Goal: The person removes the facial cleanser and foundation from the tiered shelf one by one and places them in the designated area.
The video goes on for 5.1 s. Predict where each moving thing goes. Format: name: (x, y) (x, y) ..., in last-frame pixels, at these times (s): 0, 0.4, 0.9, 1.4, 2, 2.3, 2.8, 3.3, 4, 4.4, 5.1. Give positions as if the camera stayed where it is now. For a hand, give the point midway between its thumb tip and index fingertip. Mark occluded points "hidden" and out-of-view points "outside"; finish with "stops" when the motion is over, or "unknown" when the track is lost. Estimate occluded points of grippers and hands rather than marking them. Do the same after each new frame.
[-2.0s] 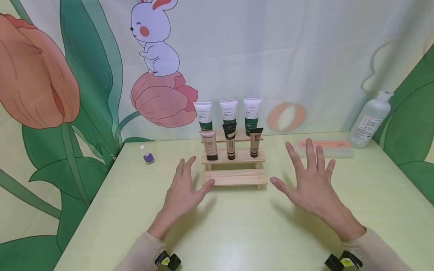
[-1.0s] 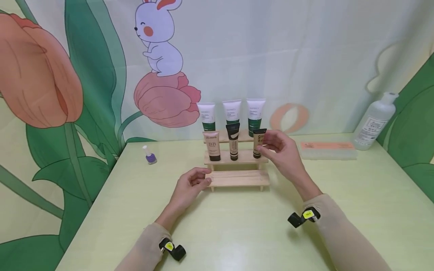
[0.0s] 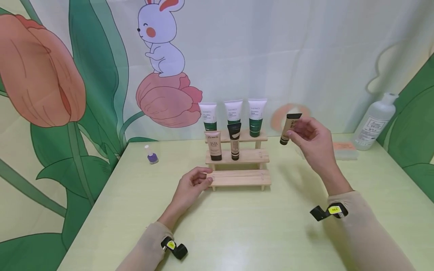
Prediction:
gold foundation tube with black cap: (290, 129) (320, 125) (350, 126) (362, 145) (362, 171) (357, 173) (354, 175) hidden hidden (364, 178) (364, 178)
right hand: (284, 128) (312, 125) (340, 126) (351, 142) (350, 163) (344, 166) (342, 169) (353, 163) (343, 151) (307, 138) (249, 135)

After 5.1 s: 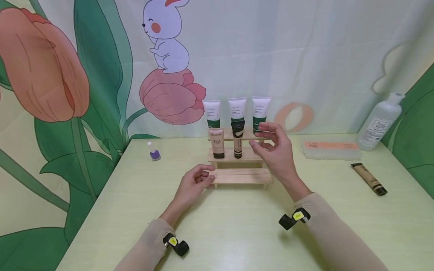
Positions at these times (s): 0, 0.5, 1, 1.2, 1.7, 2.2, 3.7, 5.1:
black and beige foundation tube: (238, 140) (238, 140) (240, 139) (243, 137) (260, 132) (288, 125) (347, 155) (339, 176)
right hand: (253, 134) (237, 138) (238, 138) (241, 137) (256, 132) (282, 125) (338, 151) (328, 169)

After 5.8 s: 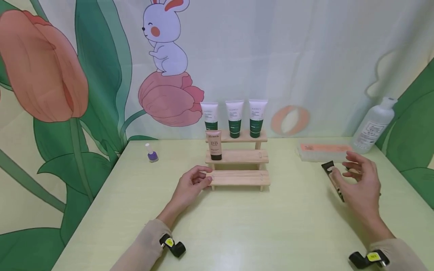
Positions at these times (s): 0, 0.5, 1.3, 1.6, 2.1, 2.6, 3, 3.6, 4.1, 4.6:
pink BB cream tube: (214, 145) (214, 145) (214, 145) (214, 145) (215, 145) (217, 144) (235, 133) (287, 115) (316, 122) (315, 158)
right hand: (331, 158) (293, 143) (242, 140) (227, 141) (216, 141) (218, 140) (235, 131) (282, 113) (309, 119) (308, 150)

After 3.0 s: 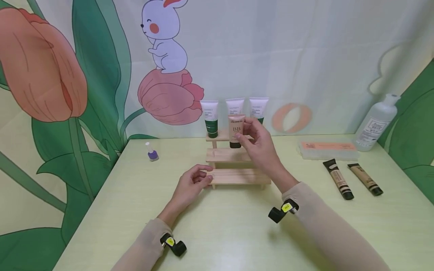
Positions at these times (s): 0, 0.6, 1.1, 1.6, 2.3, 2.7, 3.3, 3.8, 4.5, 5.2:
pink BB cream tube: (236, 132) (288, 113) (318, 120) (317, 156) (311, 174) (308, 177) (311, 178) (314, 181) stops
right hand: (235, 129) (283, 111) (310, 117) (309, 149) (302, 164) (301, 166) (304, 165) (307, 158) (279, 130) (255, 117)

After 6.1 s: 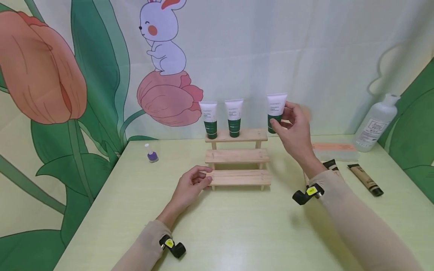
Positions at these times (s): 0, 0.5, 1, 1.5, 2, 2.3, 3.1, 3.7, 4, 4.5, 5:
white and green cleanser tube: (275, 113) (303, 112) (340, 110) (387, 118) (418, 147) (422, 177) (414, 205) (407, 228) (401, 223) stops
right hand: (271, 114) (297, 112) (330, 111) (372, 119) (399, 142) (402, 168) unknown

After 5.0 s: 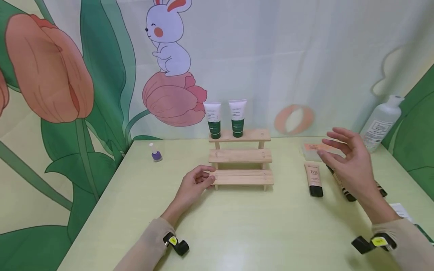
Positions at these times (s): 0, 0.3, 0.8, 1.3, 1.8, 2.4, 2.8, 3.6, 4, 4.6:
white and green cleanser tube: (237, 118) (237, 118) (237, 118) (238, 118) (253, 112) (294, 114) (334, 122) (382, 175) (382, 207) (372, 225)
right hand: (318, 140) (282, 126) (248, 116) (236, 119) (249, 113) (288, 114) (326, 122) (370, 169) (368, 195) (360, 210)

